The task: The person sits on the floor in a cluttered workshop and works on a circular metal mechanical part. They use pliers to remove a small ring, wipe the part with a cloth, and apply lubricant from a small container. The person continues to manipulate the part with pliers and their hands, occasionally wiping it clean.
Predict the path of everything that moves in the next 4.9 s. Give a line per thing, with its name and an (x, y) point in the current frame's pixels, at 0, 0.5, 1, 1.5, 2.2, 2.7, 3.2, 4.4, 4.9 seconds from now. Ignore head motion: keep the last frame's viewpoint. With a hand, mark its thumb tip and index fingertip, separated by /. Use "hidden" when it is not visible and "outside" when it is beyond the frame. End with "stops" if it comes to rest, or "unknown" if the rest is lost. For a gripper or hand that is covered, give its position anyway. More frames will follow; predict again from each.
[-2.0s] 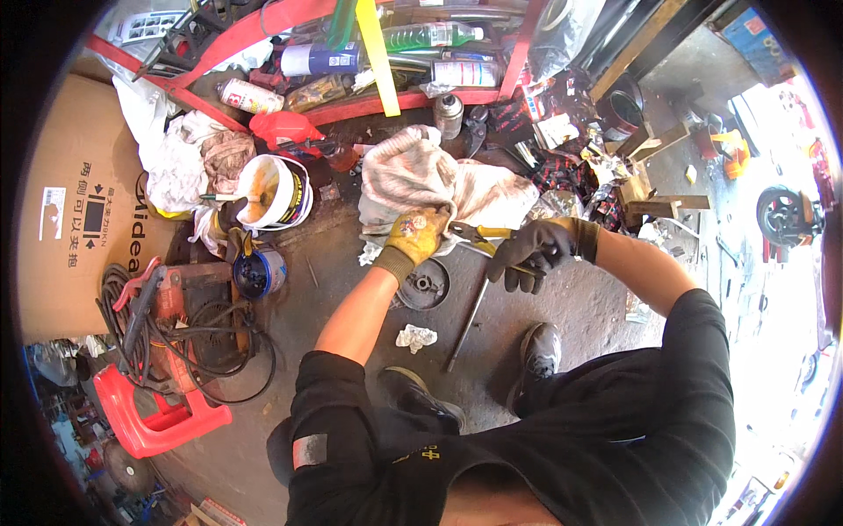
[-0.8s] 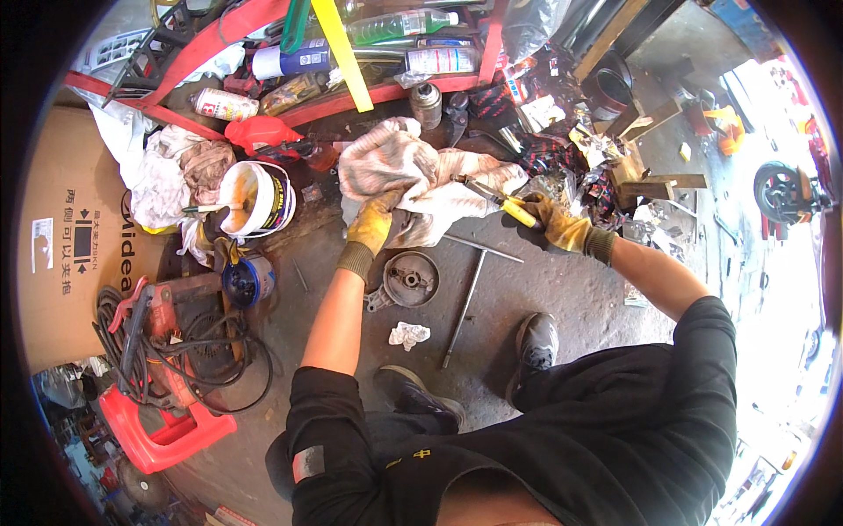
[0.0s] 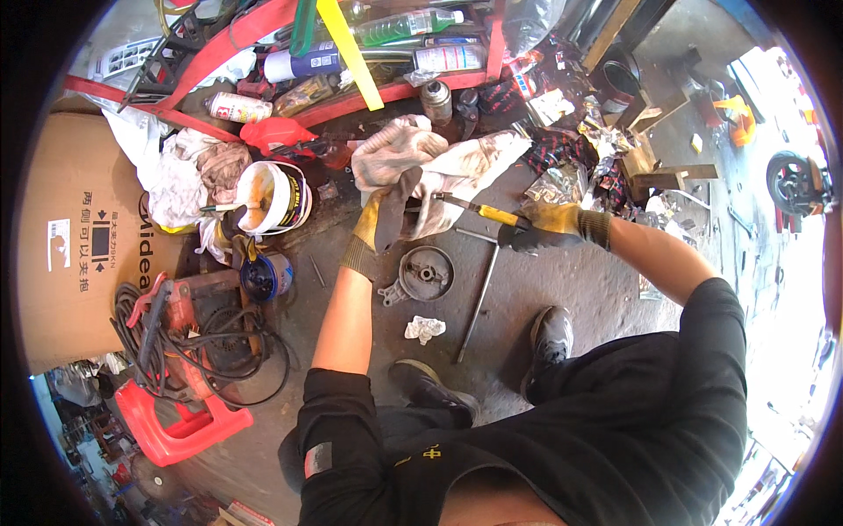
yellow-handled pliers: (483, 210) (483, 210) (467, 220) (464, 223) (459, 227) (466, 208) (484, 219) (578, 282) (584, 279)
left hand: (400, 166)/(422, 170) (432, 188)/(437, 184) (420, 175)/(432, 195) (420, 173)/(439, 183) (412, 175)/(430, 190) (432, 204)/(432, 197) (390, 164)/(403, 159) (379, 178)/(394, 168) (392, 178)/(407, 177)
right hand: (513, 244)/(512, 248) (506, 255)/(495, 256) (503, 261)/(484, 271) (496, 255)/(475, 271) (483, 254)/(478, 265) (499, 224)/(499, 208) (512, 252)/(505, 266) (596, 309)/(598, 301) (564, 246)/(571, 255)

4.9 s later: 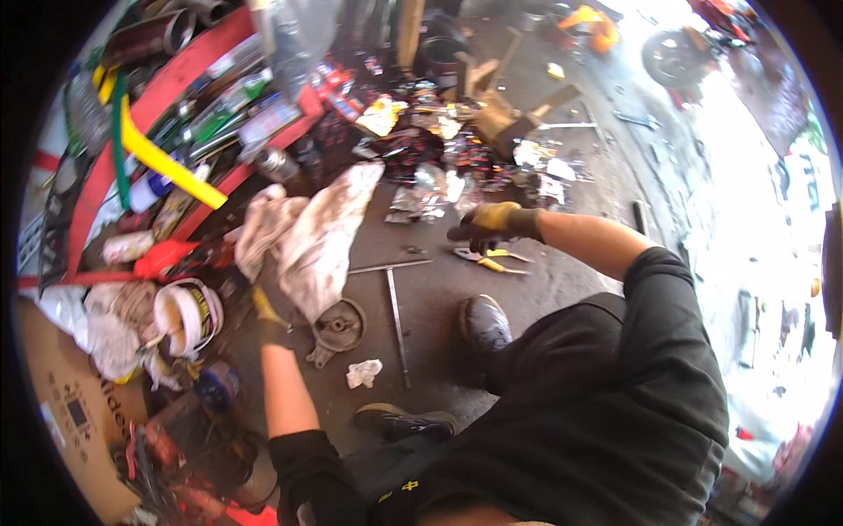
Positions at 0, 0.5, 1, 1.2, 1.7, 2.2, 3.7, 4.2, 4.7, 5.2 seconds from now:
large stained white cloth: (310, 237) (299, 246) (293, 220) (291, 245) (300, 235) (283, 234) (322, 221) (328, 254) stops
round metal brake plate: (339, 325) (339, 325) (339, 325) (339, 325) (339, 325) (339, 325) (329, 327) (373, 333) (384, 331) (374, 332)
small torn strip of cloth: hidden hidden hidden hidden hidden hidden (325, 357) (350, 353) (351, 341) (345, 329)
left hand: (267, 256)/(283, 245) (259, 281)/(275, 272) (212, 222)/(244, 195) (198, 235)/(217, 214) (294, 304)/(286, 301) (266, 270)/(265, 255) (334, 370)/(328, 367) (366, 351)/(367, 343) (371, 357)/(369, 357) (365, 362)/(359, 360)
right hand: (454, 237)/(468, 240) (348, 186)/(356, 175) (367, 162)/(349, 152) (341, 254)/(344, 239) (304, 224)/(329, 219) (312, 243)/(297, 209) (283, 284)/(283, 265) (359, 348)/(343, 348) (351, 330)/(349, 326) (345, 317)/(343, 312)

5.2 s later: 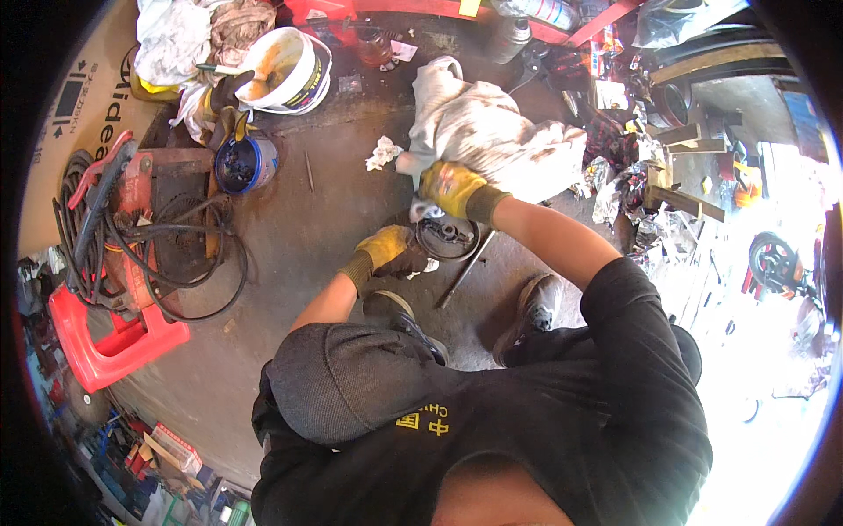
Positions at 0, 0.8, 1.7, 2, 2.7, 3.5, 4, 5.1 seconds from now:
round metal brake plate: (447, 234) (447, 237) (430, 246) (431, 244) (411, 236) (423, 233) (417, 231) (408, 228)
small torn strip of cloth: (423, 210) (418, 213) (416, 223) (411, 227) (411, 223) (411, 218) (409, 219) hidden
left hand: (420, 253)/(408, 247) (420, 257)/(406, 243) (396, 255)/(395, 246) (396, 254)/(396, 246) (388, 251)/(382, 247) (417, 262)/(399, 249) (406, 259)/(384, 240) (417, 246)/(403, 241)
right hand: (434, 200)/(434, 195) (441, 209)/(421, 201) (428, 240)/(410, 207) (426, 228)/(409, 207) (428, 221)/(418, 215) (422, 222)/(424, 204) (423, 220)/(417, 204) (423, 231)/(390, 194)

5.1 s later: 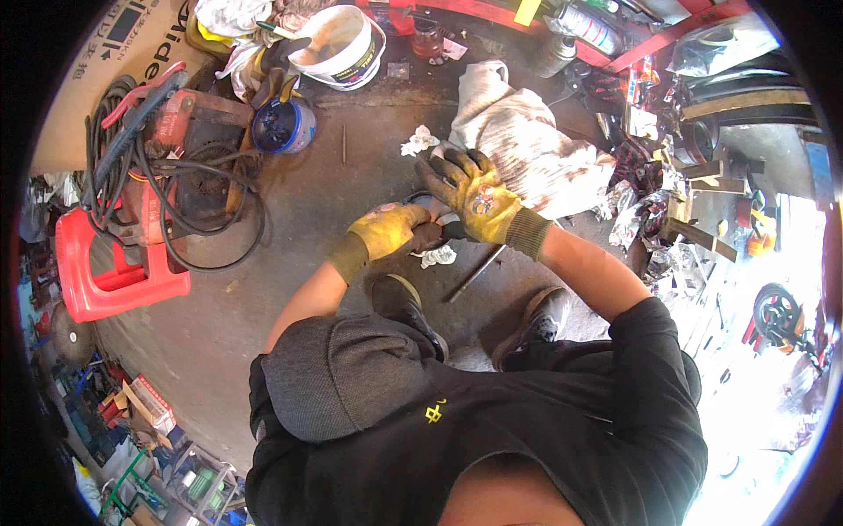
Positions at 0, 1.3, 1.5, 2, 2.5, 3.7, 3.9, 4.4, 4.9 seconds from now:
round metal brake plate: (432, 216) (424, 212) (426, 212) (424, 214) (426, 221) (436, 220) (443, 219) (465, 225) (466, 227)
left hand: (439, 232)/(426, 228) (427, 209)/(440, 246) (428, 226)/(436, 234) (413, 254)/(428, 226) (388, 239)/(390, 207) (416, 248)/(401, 237) (430, 251)/(414, 238) (468, 227)/(460, 232) (459, 235)/(459, 216)
right hand: (447, 221)/(421, 178) (451, 228)/(444, 216) (446, 233)/(444, 222) (442, 234)/(456, 243) (442, 212)/(445, 217) (440, 215)/(441, 207) (444, 217)/(446, 208) (477, 216)/(462, 200) (475, 220)/(471, 217)

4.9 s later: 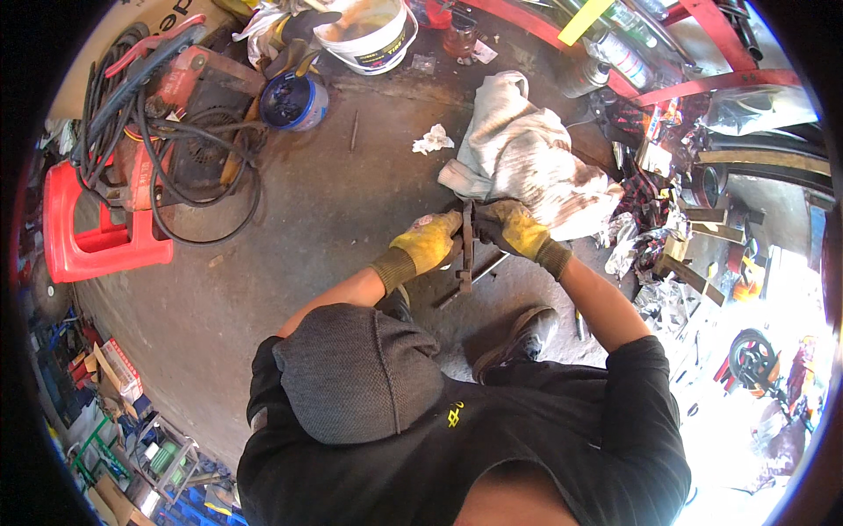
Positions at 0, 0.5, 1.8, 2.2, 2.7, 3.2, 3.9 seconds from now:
round metal brake plate: (468, 235) (480, 232) (491, 228) (482, 233) (472, 266) (497, 264) (534, 199)
small torn strip of cloth: hidden hidden (496, 237) (487, 244) (490, 275) hidden hidden
left hand: (459, 242)/(461, 223) (465, 239)/(468, 230) (478, 251)/(473, 255) (472, 262)/(465, 264) (487, 227)/(517, 215) (482, 201)/(493, 190) (522, 208)/(528, 188)
right hand: (478, 229)/(473, 226) (488, 238)/(485, 227) (505, 252)/(512, 253) (508, 256)/(509, 255) (507, 292)/(508, 274) (532, 308)/(531, 273) (526, 229)/(529, 236)

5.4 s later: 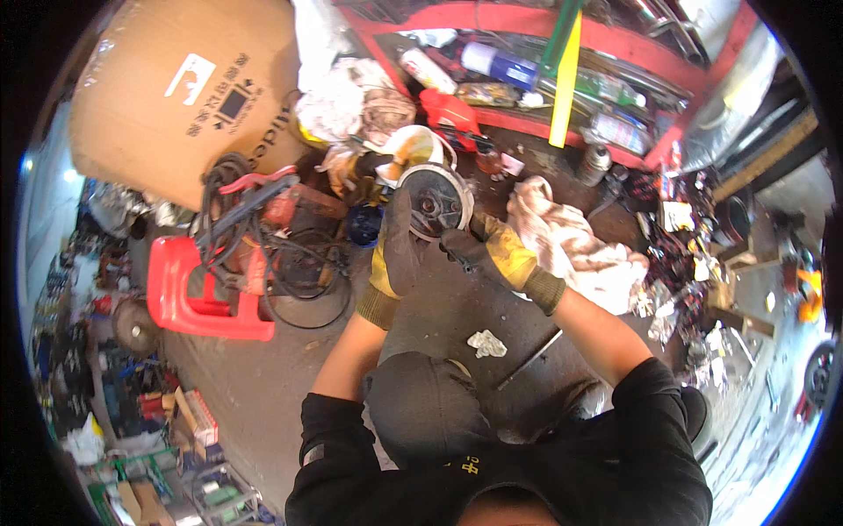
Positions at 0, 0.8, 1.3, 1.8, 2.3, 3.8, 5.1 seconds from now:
yellow-handled pliers: (632, 362) (632, 362) (632, 362) (625, 358) (588, 332) (583, 331) (517, 305)
round metal brake plate: (433, 203) (415, 194) (537, 194) (554, 224) (546, 235) (487, 192) (423, 220)
small dark metal pin: hidden hidden (611, 319) (614, 321) (546, 306) hidden hidden
left hand: (396, 195)/(423, 183) (427, 205)/(443, 197) (528, 236)/(543, 240) (533, 266)/(549, 268) (537, 271)/(567, 270) (484, 214)/(515, 220) (433, 247)/(455, 241)
right hand: (447, 240)/(450, 231) (440, 253)/(437, 239) (627, 341)/(637, 348) (613, 325)/(616, 322) (546, 322)/(544, 317) (581, 375)/(581, 364) (534, 349)/(520, 337)

